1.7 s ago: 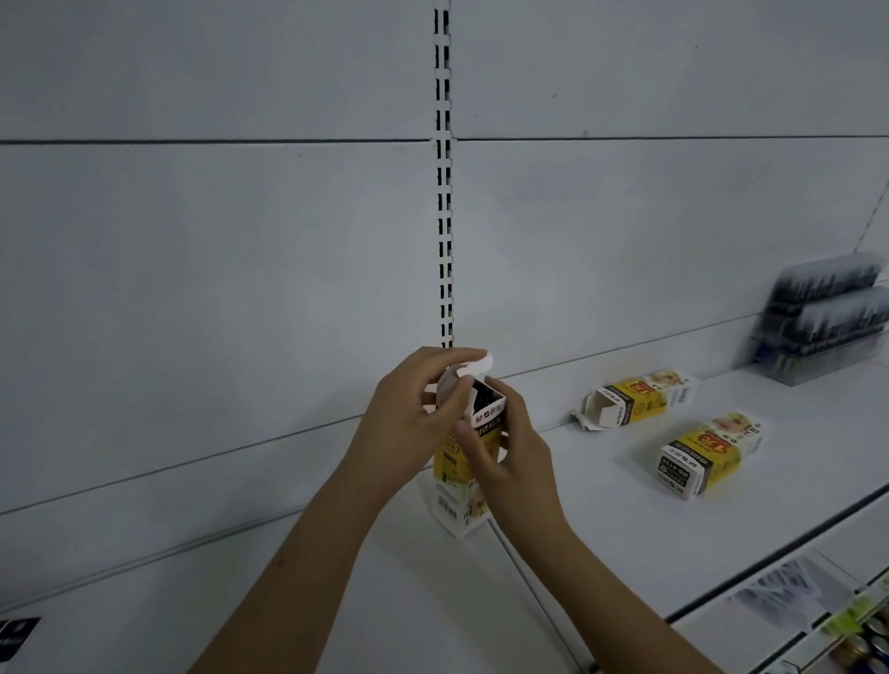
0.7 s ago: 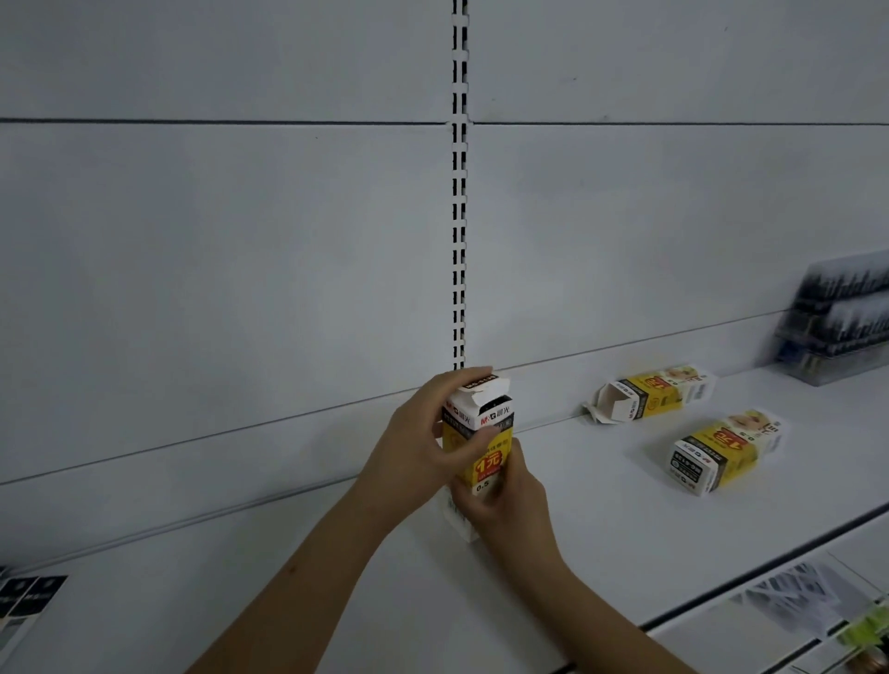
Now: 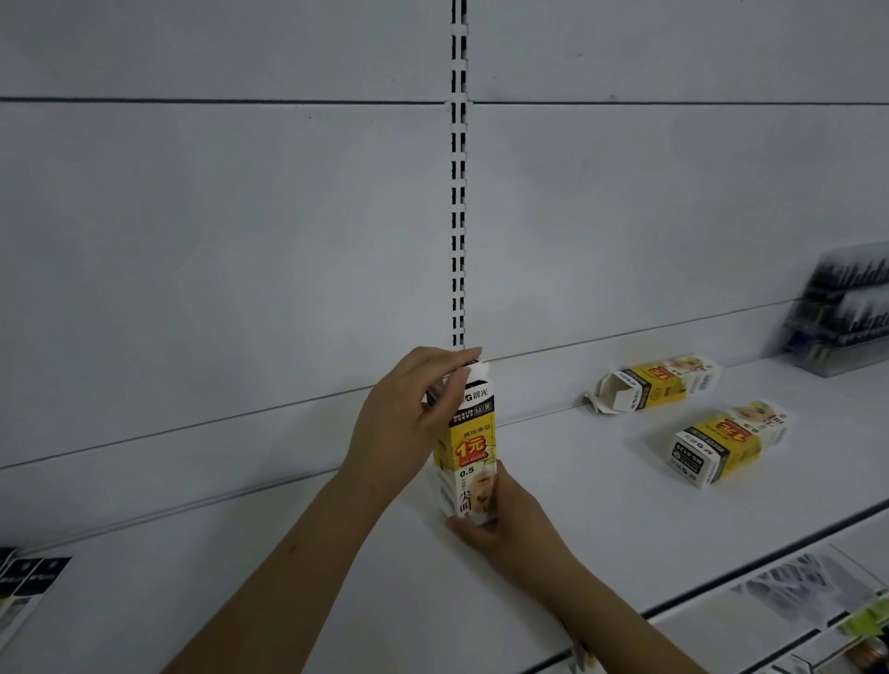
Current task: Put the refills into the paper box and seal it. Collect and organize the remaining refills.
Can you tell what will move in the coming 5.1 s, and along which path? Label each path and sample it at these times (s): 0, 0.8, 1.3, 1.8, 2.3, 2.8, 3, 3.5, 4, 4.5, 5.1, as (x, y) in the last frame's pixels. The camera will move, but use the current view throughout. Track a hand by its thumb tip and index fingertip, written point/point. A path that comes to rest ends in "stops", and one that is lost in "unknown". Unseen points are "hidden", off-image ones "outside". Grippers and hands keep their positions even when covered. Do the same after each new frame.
yellow and white refill box: (468, 445) (472, 452) (495, 444) (642, 399) (697, 384) (685, 406) (680, 403) (688, 399) stops
yellow and white refill box: (731, 442) (731, 442) (731, 442) (731, 442) (731, 442) (730, 438) (718, 428) (728, 424) stops
left hand: (458, 369)/(477, 351) (480, 403)/(495, 365) (469, 444)/(447, 374) (597, 416)/(597, 365) (683, 414)/(671, 359) (704, 450)/(676, 403) (682, 437)/(672, 399) (581, 443)/(575, 403) (180, 587)/(185, 553) outside outside
right hand: (445, 511)/(463, 461) (445, 515)/(464, 464) (532, 490)/(536, 437) (704, 405)/(722, 360) (757, 367)/(748, 339) (750, 387)/(738, 377) (762, 381)/(745, 392) (611, 308)/(598, 298) (180, 421)/(163, 413) outside outside

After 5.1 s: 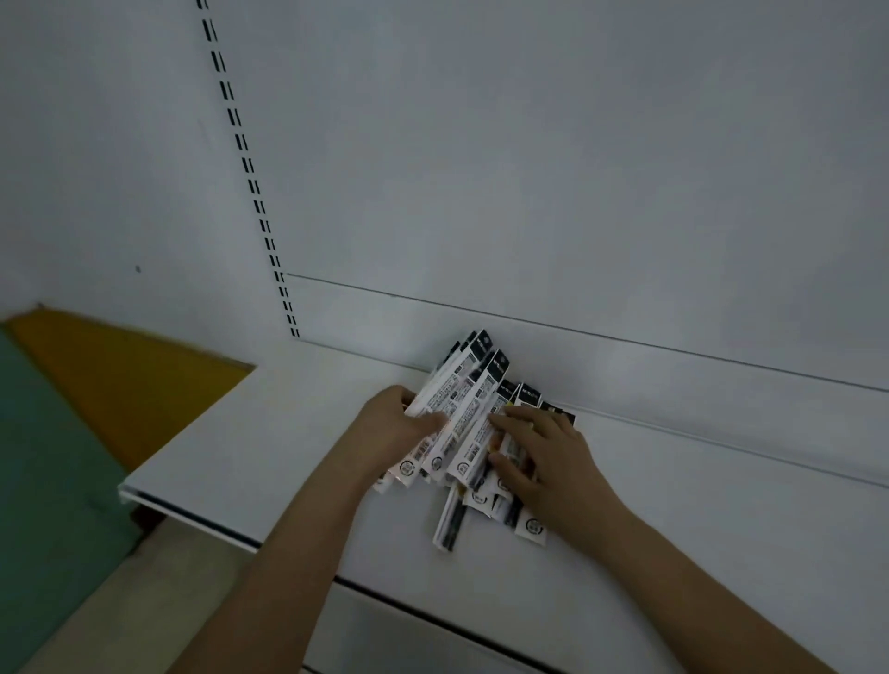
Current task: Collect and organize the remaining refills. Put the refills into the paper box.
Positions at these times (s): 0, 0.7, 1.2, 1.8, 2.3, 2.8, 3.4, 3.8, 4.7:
bunch of packaged pen refills: (444, 403) (486, 373) (590, 383) (544, 366) (565, 363) (617, 371) outside outside outside
left hand: (444, 411)/(427, 407) (495, 407)/(497, 381) (444, 432)/(427, 401) (450, 404)/(463, 407) (521, 405)/(517, 395) (554, 412)/(543, 384) outside outside outside
right hand: (495, 452)/(491, 414) (509, 388)/(522, 332) (582, 350)/(574, 329) (521, 375)/(502, 372) (535, 357)/(508, 361) (572, 402)/(587, 425) outside/(874, 663) outside outside

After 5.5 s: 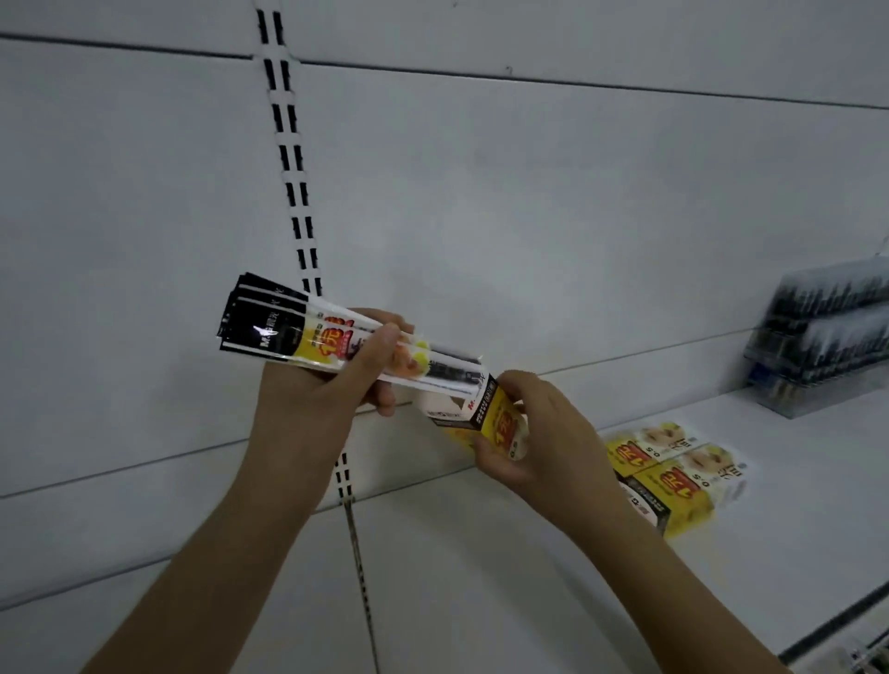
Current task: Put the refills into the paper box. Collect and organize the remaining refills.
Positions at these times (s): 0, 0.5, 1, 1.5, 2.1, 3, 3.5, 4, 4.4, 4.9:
yellow and white refill box with open flap: (497, 420) (485, 441) (481, 442) (479, 451) (468, 448) (436, 459) (422, 504) (303, 558) hidden hidden
bunch of packaged pen refills: (350, 343) (343, 347) (374, 367) (414, 406) hidden hidden hidden hidden hidden hidden
left hand: (388, 332)/(402, 329) (374, 342)/(381, 341) (410, 357)/(397, 338) (423, 393)/(424, 379) (404, 390)/(419, 405) (410, 453)/(404, 412) (262, 554)/(267, 518) outside outside outside
right hand: (468, 441)/(488, 385) (464, 458)/(489, 409) (461, 460)/(489, 410) (457, 466)/(483, 412) (451, 466)/(478, 414) (425, 483)/(451, 423) (437, 523)/(425, 472) outside outside outside

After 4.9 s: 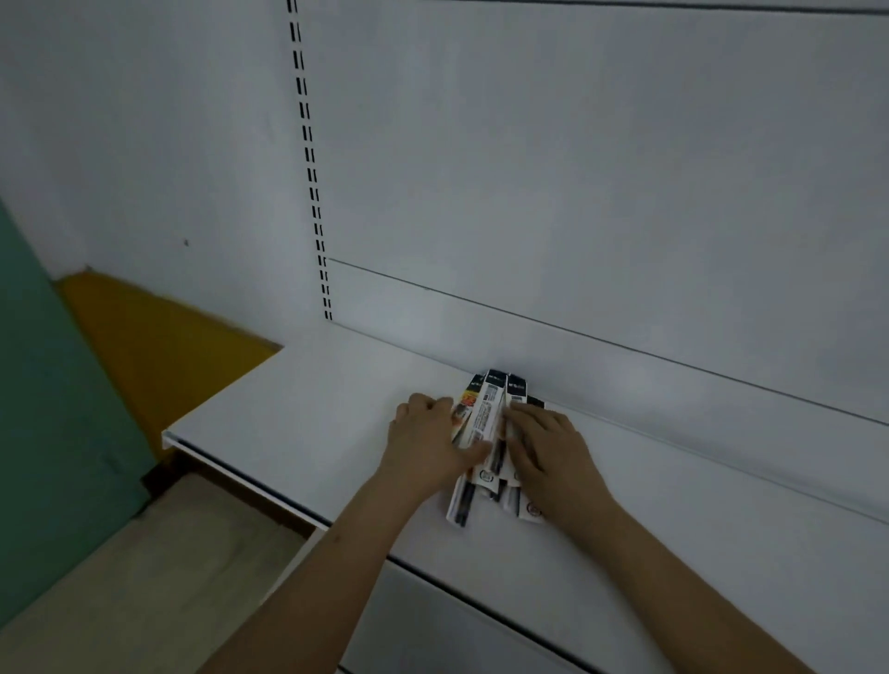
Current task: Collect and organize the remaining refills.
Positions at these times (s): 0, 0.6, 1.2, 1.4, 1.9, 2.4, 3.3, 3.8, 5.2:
bunch of packaged pen refills: (478, 428) (462, 414) (535, 378) (531, 374) (547, 393) (550, 391) (606, 397) (585, 389) (764, 454)
left hand: (487, 444)/(457, 416) (460, 427)/(451, 436) (530, 418)/(532, 394) (522, 417)/(527, 400) (524, 425)/(539, 417) (545, 442)/(547, 431) (571, 467)/(568, 453) (548, 445)/(544, 426) (835, 456)/(791, 457)
right hand: (511, 435)/(504, 414) (514, 434)/(509, 405) (541, 399)/(554, 409) (591, 384)/(587, 395) (569, 390)/(560, 393) (557, 397)/(546, 382) (577, 377)/(576, 395) (558, 413)/(579, 423) (726, 511)/(767, 508)

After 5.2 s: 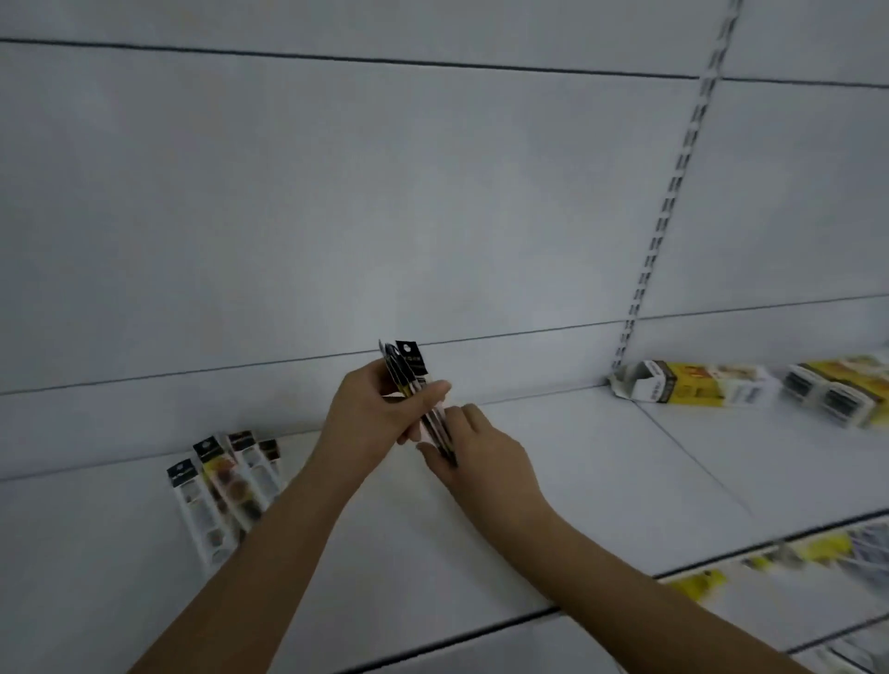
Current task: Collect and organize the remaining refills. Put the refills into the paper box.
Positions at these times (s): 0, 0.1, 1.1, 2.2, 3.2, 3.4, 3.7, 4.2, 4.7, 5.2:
yellow and white refill box with open flap: (702, 385) (702, 385) (735, 326) (706, 321) (740, 329) (734, 333) (735, 331) (735, 332) (740, 334) (742, 318)
bunch of packaged pen refills: (420, 400) (481, 403) (876, 283) (773, 227) (779, 264) (764, 288) (751, 281) (723, 315) hidden hidden
left hand: (446, 382)/(429, 396) (510, 391)/(495, 389) (684, 331)/(680, 334) (698, 330)/(692, 329) (717, 347)/(740, 341) (707, 345)/(722, 343) (711, 343)/(728, 339) (711, 345)/(731, 340) (707, 360)/(741, 352) (713, 341)/(719, 341)
right hand: (421, 455)/(444, 437) (484, 434)/(496, 433) (800, 303)/(784, 310) (711, 266)/(701, 255) (734, 307)/(729, 291) (740, 312)/(719, 297) (731, 296)/(742, 297) (732, 310)/(721, 311) (736, 320)/(739, 328) (748, 287)/(753, 279)

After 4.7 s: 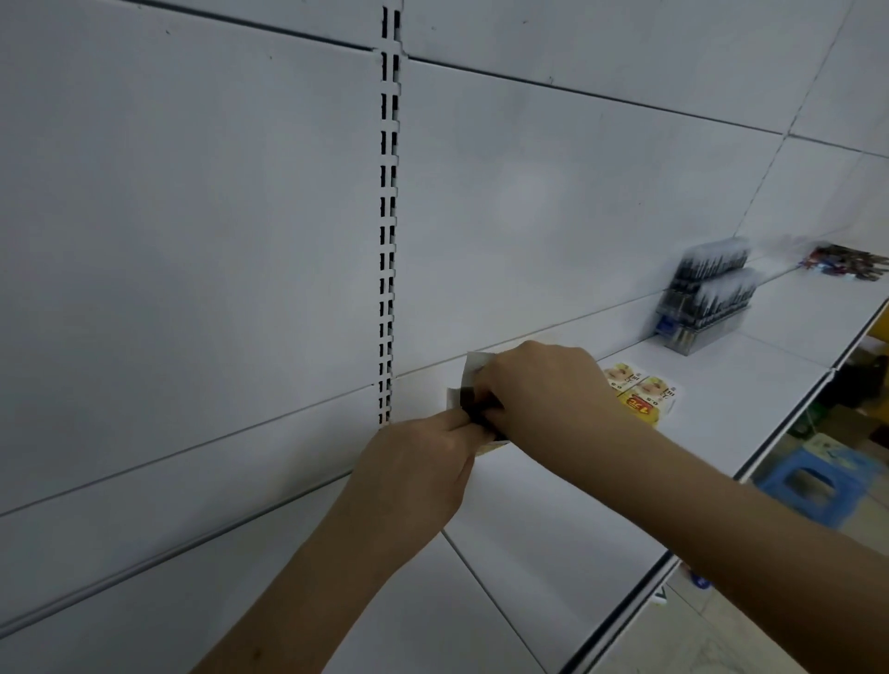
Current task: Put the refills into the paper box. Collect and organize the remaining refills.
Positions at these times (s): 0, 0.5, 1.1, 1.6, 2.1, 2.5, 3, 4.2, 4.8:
yellow and white refill box with open flap: (485, 431) (476, 422) (482, 417) (497, 440) (443, 480) hidden hidden hidden hidden
left hand: (465, 451)/(501, 435) (465, 429)/(477, 421) (461, 437)/(470, 437) (411, 530)/(429, 501) outside unknown
right hand: (491, 391)/(498, 398) (491, 358)/(498, 343) (496, 348)/(491, 370) (447, 449)/(444, 444) (5, 493)/(3, 428) outside outside unknown

